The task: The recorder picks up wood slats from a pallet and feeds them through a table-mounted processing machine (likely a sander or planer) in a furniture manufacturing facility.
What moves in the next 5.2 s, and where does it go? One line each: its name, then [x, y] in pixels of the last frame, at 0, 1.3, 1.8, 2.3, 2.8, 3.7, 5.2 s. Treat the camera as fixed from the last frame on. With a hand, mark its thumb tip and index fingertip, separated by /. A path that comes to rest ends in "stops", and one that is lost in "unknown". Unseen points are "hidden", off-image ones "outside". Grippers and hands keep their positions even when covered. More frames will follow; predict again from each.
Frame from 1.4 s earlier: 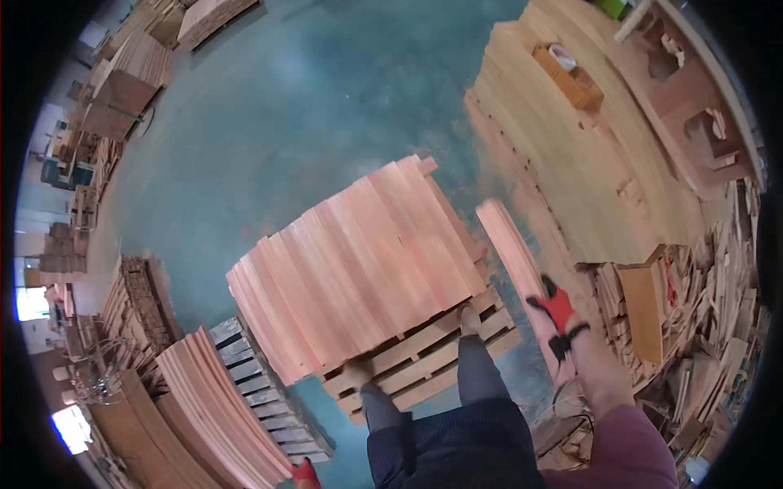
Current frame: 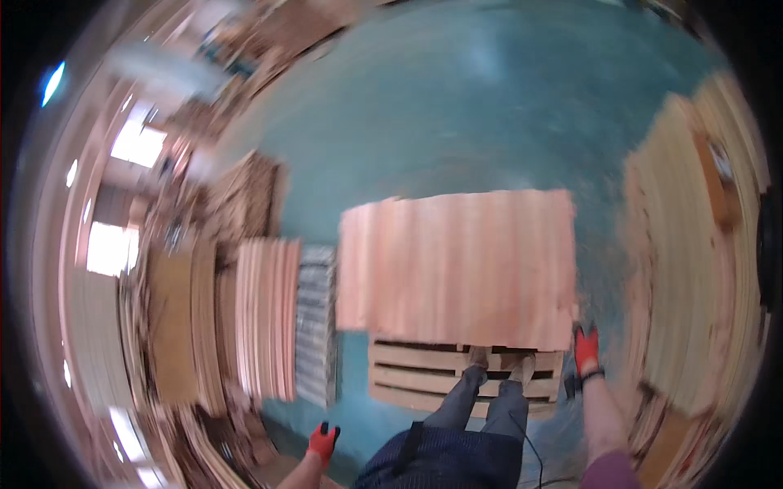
left hand: [338, 428]/[327, 423] outside [361, 464]/[371, 461] [318, 458]/[318, 454] [253, 452]/[254, 450] [183, 390]/[182, 386] [180, 416]/[184, 406]
right hand: [577, 325]/[587, 319] [405, 306]/[420, 305] [291, 308]/[302, 302] [303, 331]/[305, 320] [293, 400]/[305, 394] [267, 403]/[278, 402] [293, 430]/[298, 428]

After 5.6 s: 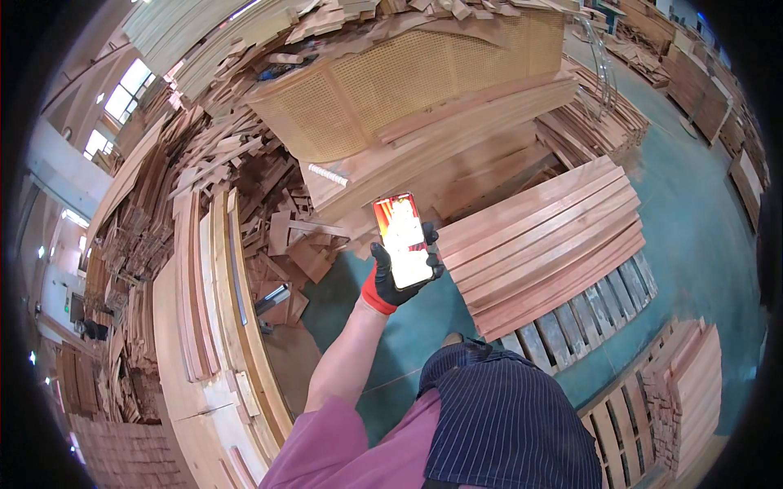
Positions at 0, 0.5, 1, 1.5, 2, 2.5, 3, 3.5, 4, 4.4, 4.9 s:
black smartphone: [403, 240] [394, 243] [426, 292] [444, 322] hidden hidden hidden hidden [416, 427] [429, 389] hidden
left hand: [365, 245]/[423, 221] [379, 236]/[406, 233] [388, 351]/[385, 353] [442, 336]/[434, 337] [391, 367]/[393, 359] [402, 390]/[398, 378] [432, 403]/[430, 394] [442, 415]/[446, 400] [400, 437]/[412, 417] [414, 400]/[432, 388] [416, 363]/[417, 356]
right hand: [571, 409]/[568, 408] [563, 419]/[559, 418] [526, 443]/[522, 441] [523, 440]/[518, 438] [515, 447]/[510, 446] [566, 431]/[563, 427] [551, 443]/[549, 440] [549, 370]/[553, 346] [504, 413]/[494, 409] [485, 394]/[475, 382] [518, 340]/[517, 320]

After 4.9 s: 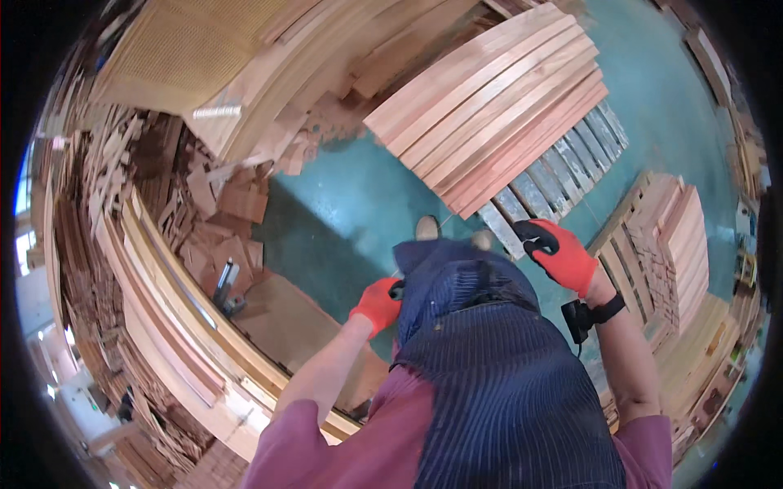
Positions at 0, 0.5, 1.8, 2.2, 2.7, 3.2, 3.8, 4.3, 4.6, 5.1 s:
bundle of long wood slats: hidden hidden [498, 134] [491, 137] [482, 135] [502, 128] [518, 139] [504, 232] [457, 214] [232, 353]
left hand: [409, 297]/[405, 285] [337, 268]/[329, 262] [423, 188]/[425, 190] [427, 186]/[428, 188] [437, 198]/[432, 189] [440, 204]/[441, 201] [409, 315]/[386, 302] [419, 395]/[386, 376] [421, 405]/[390, 389] [429, 432]/[410, 418]
right hand: [529, 254]/[521, 226] [556, 224]/[547, 221] [477, 147]/[472, 151] [472, 148]/[471, 154] [484, 151]/[477, 152] [483, 152]/[481, 160] [541, 144]/[515, 147] [525, 177]/[533, 144] [497, 124]/[463, 102] [210, 360]/[209, 343]

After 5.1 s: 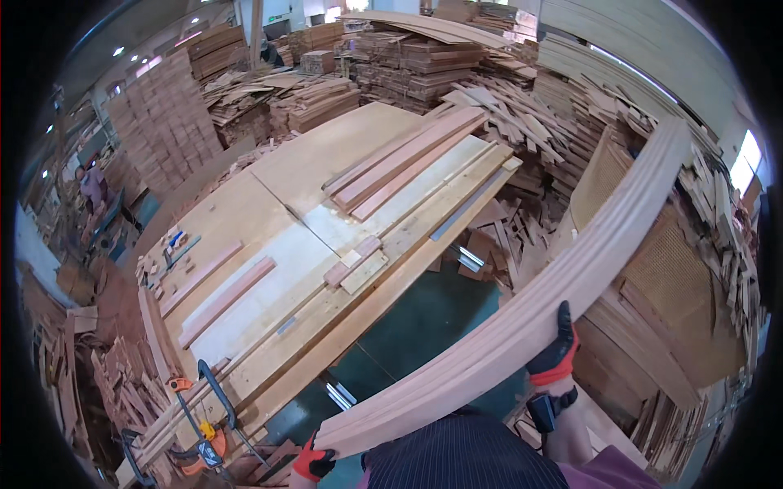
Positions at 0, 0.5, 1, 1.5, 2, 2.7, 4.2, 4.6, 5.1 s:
bundle of long wood slats: [538, 312] [450, 252] [432, 183] [411, 169] [396, 153] stops
pair of long pink wood slats: hidden hidden hidden hidden [411, 162] [418, 190] [400, 222] [418, 220] [413, 220]
wooden sliding saw table: [306, 226] [306, 226] [306, 226] [306, 226] [306, 226] [306, 226] [306, 226] [306, 226] [319, 246]
left hand: [329, 451]/[327, 426] [332, 454]/[322, 440] [360, 325]/[346, 308] [355, 207]/[355, 214] [351, 179]/[349, 185] [329, 252]/[325, 257] [332, 278]/[324, 284] [333, 350]/[320, 353] [361, 387]/[343, 392]
right hand: [567, 307]/[547, 293] [458, 228]/[443, 230] [437, 165]/[428, 168] [418, 147]/[427, 129] [402, 153]/[390, 142] [402, 205]/[401, 205] [424, 222]/[408, 206] [415, 228]/[402, 208] [414, 227]/[401, 208]

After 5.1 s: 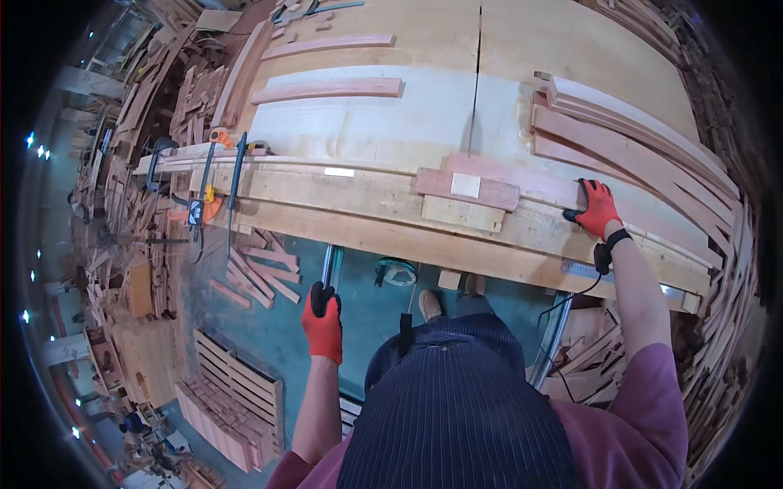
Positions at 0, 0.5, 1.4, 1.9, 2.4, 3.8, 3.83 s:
pair of long pink wood slats: [581, 199] [585, 188] [582, 197] [608, 220] [556, 195] [603, 202] [603, 201]
wooden sliding saw table: [465, 116] [465, 109] [464, 113] [469, 96] stops
small wood offcut: hidden hidden [457, 163] [457, 167] [330, 42] hidden hidden
left hand: [332, 299]/[319, 283] [329, 352]/[314, 337] [433, 164]/[425, 137] [452, 170]/[447, 158] [343, 51]/[336, 44] [445, 170]/[439, 156] [444, 169]/[438, 156]
right hand: [570, 215]/[584, 180] [563, 208]/[583, 179] [585, 205]/[587, 185] [615, 213]/[613, 198] [555, 196]/[558, 180] [604, 186]/[603, 174] [602, 184]/[602, 173]

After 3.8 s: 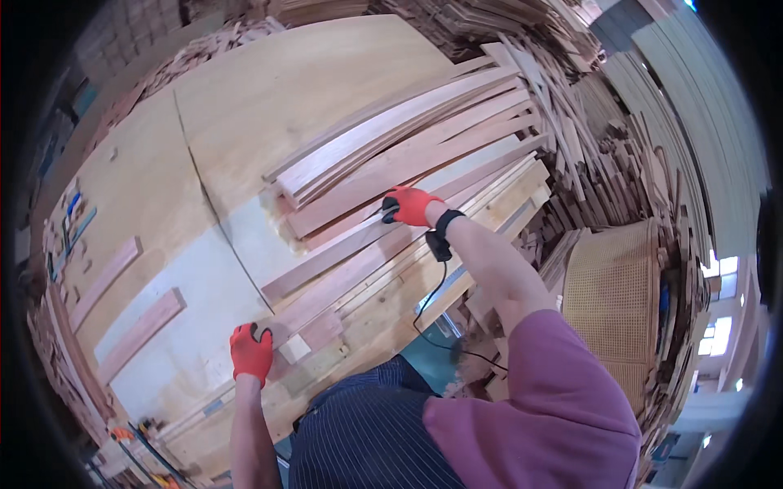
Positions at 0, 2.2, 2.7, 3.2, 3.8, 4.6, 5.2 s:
pair of long pink wood slats: [406, 227] hidden [381, 237] [380, 247] [372, 259] [380, 251] [384, 249]
left hand: [268, 335]/[254, 324] [262, 391]/[261, 369] [229, 365]/[229, 349] [256, 347]/[241, 347] [261, 333]/[262, 331] [276, 334]/[274, 320] [284, 328]/[281, 318]

